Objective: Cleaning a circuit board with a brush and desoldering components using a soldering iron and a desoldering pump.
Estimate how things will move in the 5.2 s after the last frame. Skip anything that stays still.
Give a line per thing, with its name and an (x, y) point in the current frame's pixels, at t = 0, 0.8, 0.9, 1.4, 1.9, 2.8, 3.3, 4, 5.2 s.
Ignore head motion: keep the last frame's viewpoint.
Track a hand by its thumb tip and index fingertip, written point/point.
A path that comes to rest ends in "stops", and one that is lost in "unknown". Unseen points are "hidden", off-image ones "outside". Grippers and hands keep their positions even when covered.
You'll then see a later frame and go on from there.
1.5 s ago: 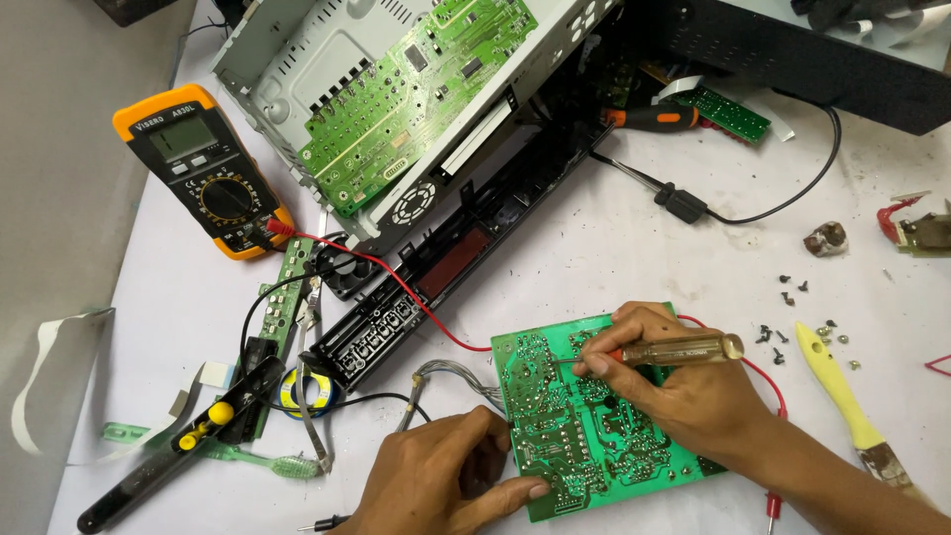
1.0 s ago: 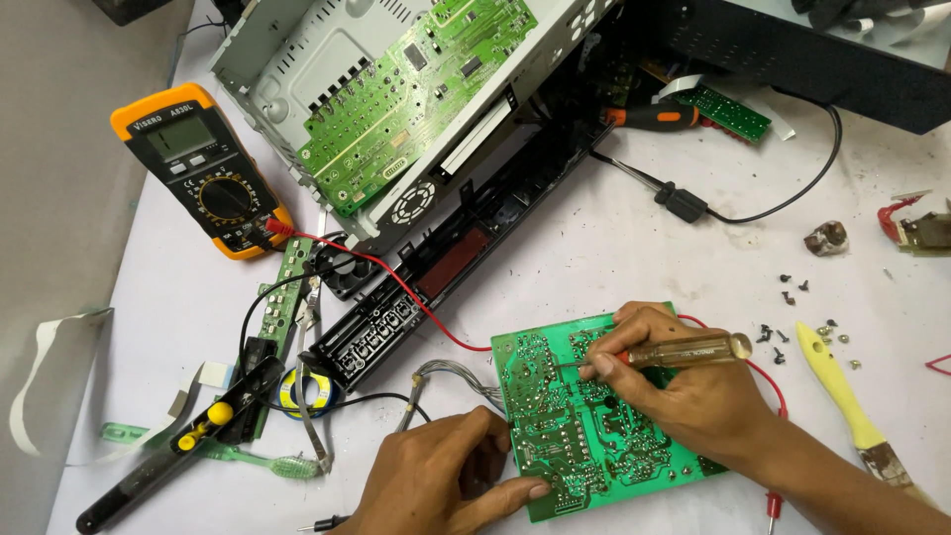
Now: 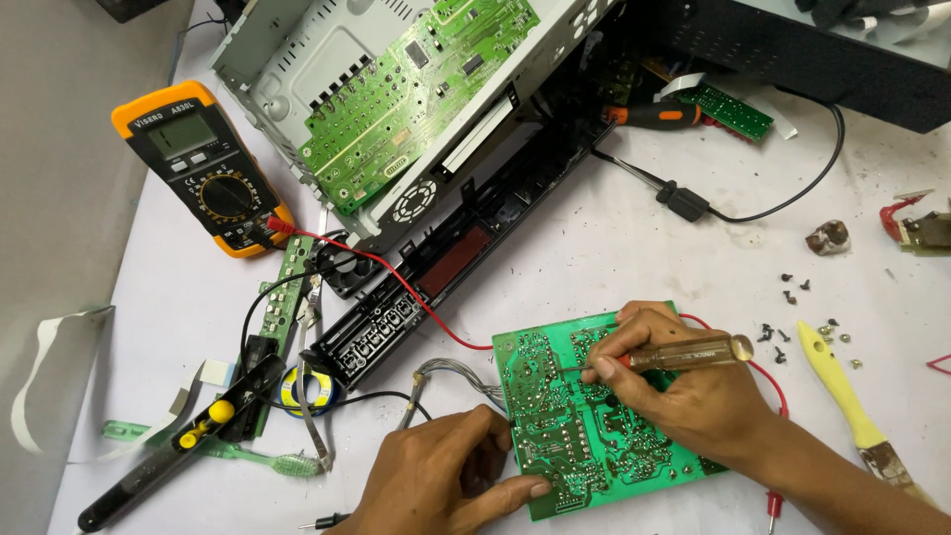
screwdriver with clear amber handle: (660, 358) (659, 361) (661, 359) (660, 361) (663, 362) (663, 363) (708, 345) (729, 414) (699, 426)
left hand: (544, 487)/(500, 457) (543, 487)/(499, 457) (543, 487)/(499, 457) (544, 487)/(497, 457) (544, 485)/(497, 458) (543, 486)/(500, 456) (544, 487)/(501, 454) (559, 523)/(573, 517) (573, 519)/(569, 513)
right hand: (599, 366)/(598, 368) (595, 370)/(593, 366) (596, 369)/(596, 370) (596, 366)/(597, 370) (599, 370)/(600, 371) (601, 372)/(599, 371) (647, 349)/(643, 336) (669, 427)/(663, 422) (626, 446)/(634, 433)

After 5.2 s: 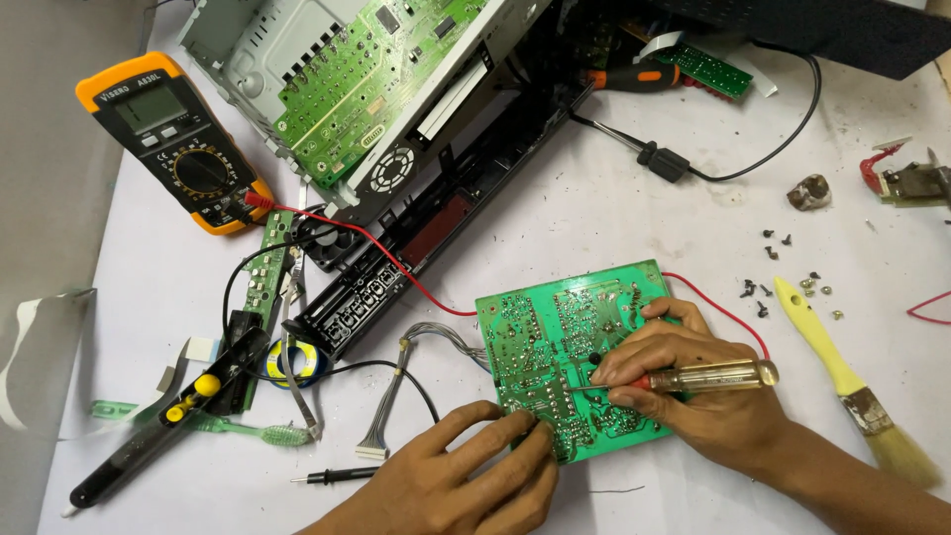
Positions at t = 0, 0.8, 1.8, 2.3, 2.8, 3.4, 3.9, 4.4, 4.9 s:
screwdriver with clear amber handle: (679, 379) (677, 382) (680, 384) (692, 384) (671, 406) (666, 402) (662, 394) stops
right hand: (609, 403)/(616, 389) (607, 400)/(618, 389) (608, 402)/(620, 397) (614, 395)/(628, 393) (592, 417)/(601, 403) (592, 408)/(599, 403) (590, 404)/(599, 392) (594, 395)/(603, 393) (590, 402)/(595, 396)

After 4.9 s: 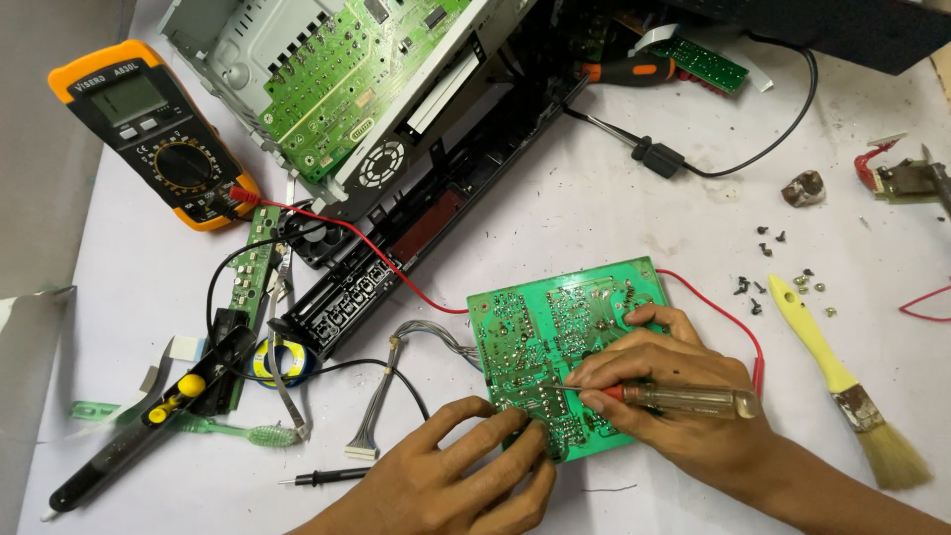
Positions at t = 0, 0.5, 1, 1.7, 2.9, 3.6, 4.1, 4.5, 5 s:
screwdriver with clear amber handle: (651, 395) (651, 396) (652, 394) (649, 395) (668, 415) (661, 418) stops
right hand: (583, 401)/(588, 395) (582, 401)/(588, 392) (583, 396)/(593, 391) (582, 397)/(591, 395) (594, 417)/(599, 414) (593, 421)/(601, 418) (592, 425)/(601, 419) (590, 421)/(601, 418) (587, 420)/(595, 414)

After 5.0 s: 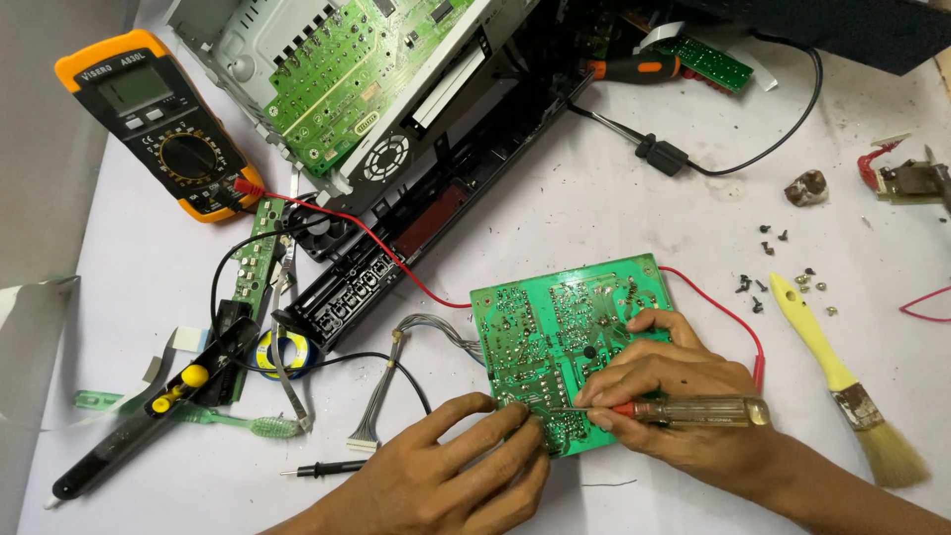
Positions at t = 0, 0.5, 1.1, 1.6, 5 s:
screwdriver with clear amber handle: (661, 410) (661, 409) (685, 397) (676, 402) (746, 357)
left hand: (544, 466)/(542, 464) (541, 463)/(543, 465) (541, 465)/(543, 463) (542, 465)/(544, 461) (613, 518)/(641, 504)
right hand: (589, 416)/(597, 410) (591, 413)/(601, 413) (612, 397)/(629, 411) (601, 404)/(618, 411) (698, 358)/(678, 358)

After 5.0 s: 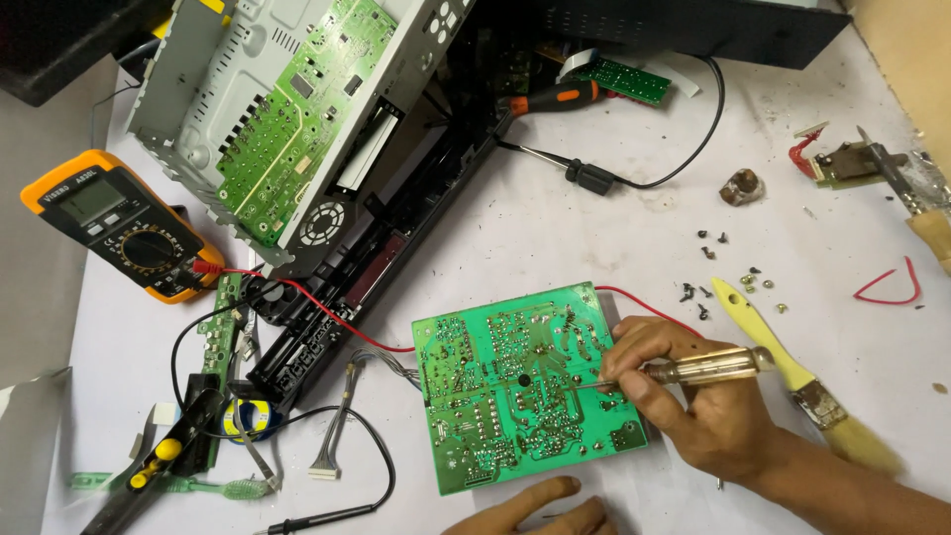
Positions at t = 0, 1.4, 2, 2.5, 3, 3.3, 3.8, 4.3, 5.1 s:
screwdriver with clear amber handle: (676, 372) (672, 389) (668, 387) (667, 390) (669, 389) (670, 388) (671, 386) (692, 330) (698, 310)
left hand: outside/(613, 526) (585, 530)/(605, 512) (583, 532)/(605, 513) (581, 529)/(607, 514) (577, 523)/(603, 517) (580, 525)/(603, 516) (580, 526)/(605, 514) (579, 524)/(603, 511) (595, 496)/(604, 479)
right hand: (628, 378)/(615, 378) (622, 387)/(620, 390) (620, 385)/(617, 385) (617, 384)/(618, 387) (619, 385)/(620, 385) (618, 384)/(619, 387) (620, 382)/(617, 383) (649, 327)/(646, 317) (664, 299)/(654, 297)

